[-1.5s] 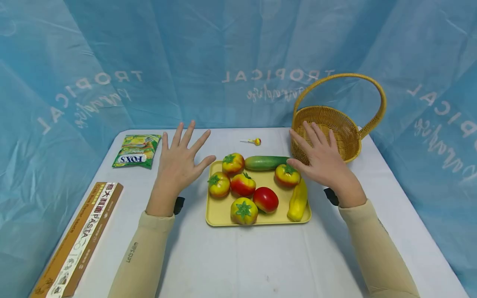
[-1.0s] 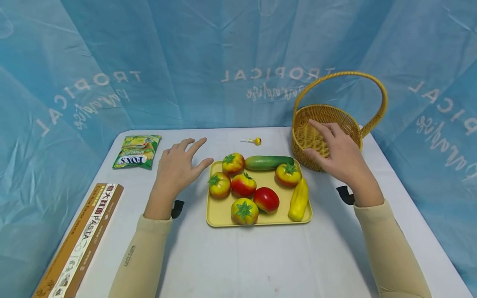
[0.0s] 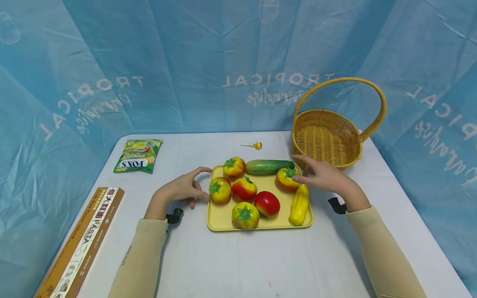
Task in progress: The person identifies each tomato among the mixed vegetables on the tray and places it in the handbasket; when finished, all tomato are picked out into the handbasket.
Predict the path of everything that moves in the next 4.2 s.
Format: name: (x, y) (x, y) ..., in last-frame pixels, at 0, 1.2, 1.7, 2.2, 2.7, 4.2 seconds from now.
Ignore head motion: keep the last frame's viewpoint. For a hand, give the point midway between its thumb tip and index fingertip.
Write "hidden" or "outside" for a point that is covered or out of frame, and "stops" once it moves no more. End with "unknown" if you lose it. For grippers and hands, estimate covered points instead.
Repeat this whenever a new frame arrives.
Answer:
red and yellow tomato: (288, 180) (288, 179) (288, 180) (287, 179) (288, 173) (319, 141)
right hand: (287, 168) (284, 175) (284, 176) (284, 176) (285, 172) (315, 137)

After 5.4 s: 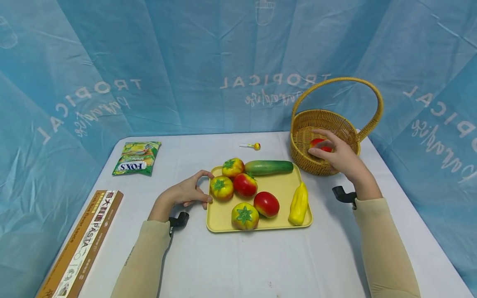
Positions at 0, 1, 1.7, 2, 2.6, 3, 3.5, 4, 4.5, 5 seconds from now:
red and yellow tomato: (266, 204) (266, 204) (266, 204) (266, 204) (266, 204) (266, 203) (271, 187) (286, 159) (307, 142) (312, 142)
right hand: (304, 140) (267, 187) (263, 197) (262, 198) (261, 200) (262, 199) (268, 182) (286, 156) (307, 139) (310, 138)

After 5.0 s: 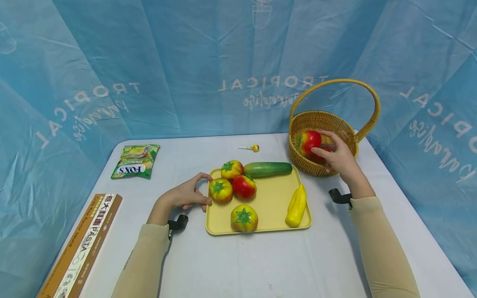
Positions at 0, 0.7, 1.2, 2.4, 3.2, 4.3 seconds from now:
red and yellow tomato: (309, 143) (304, 145) (321, 138) stops
right hand: (309, 139) (309, 140) (308, 140) (274, 152) (246, 176) (239, 184)

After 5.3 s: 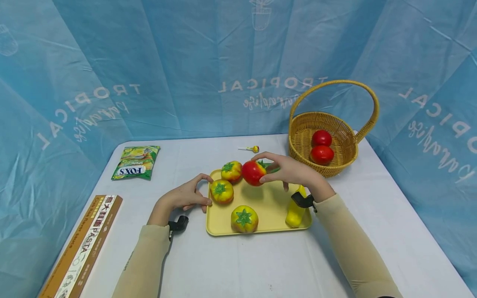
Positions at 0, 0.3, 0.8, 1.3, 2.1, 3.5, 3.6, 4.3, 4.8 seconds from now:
red and yellow tomato: (254, 172) (265, 163) (288, 148) (305, 142) (309, 145) (305, 130) stops
right hand: (250, 171) (262, 162) (286, 146) (301, 140) (305, 142) (302, 140) (299, 139) (246, 144) (228, 157)

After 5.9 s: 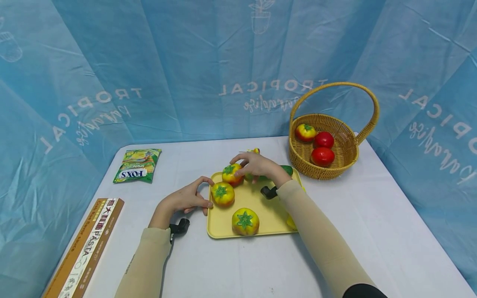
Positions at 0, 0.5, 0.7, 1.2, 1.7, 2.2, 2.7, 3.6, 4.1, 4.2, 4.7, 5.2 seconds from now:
red and yellow tomato: (233, 175) (233, 173) (234, 167) (252, 154) (287, 145) (304, 140) (308, 143) (305, 150) stops
right hand: (227, 169) (228, 166) (229, 162) (250, 149) (285, 141) (303, 138) (307, 140) (307, 142) (306, 138) (304, 137) (275, 141) (244, 154)

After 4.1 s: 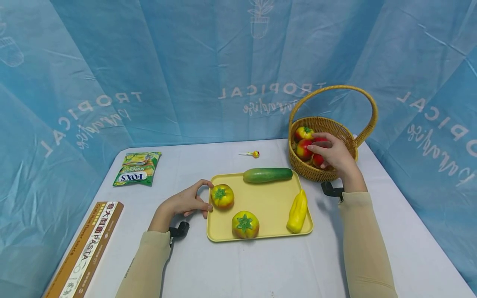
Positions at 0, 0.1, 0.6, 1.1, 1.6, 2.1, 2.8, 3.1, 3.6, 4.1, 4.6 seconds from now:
red and yellow tomato: (222, 196) (222, 196) (222, 196) (222, 196) (222, 196) (222, 196) (222, 196) (222, 196) (222, 196) (223, 193) (231, 179)
right hand: (305, 140) (303, 139) (274, 143) (243, 157) (226, 174) (220, 185) (218, 190) (218, 191) (218, 192) (218, 188) (229, 175)

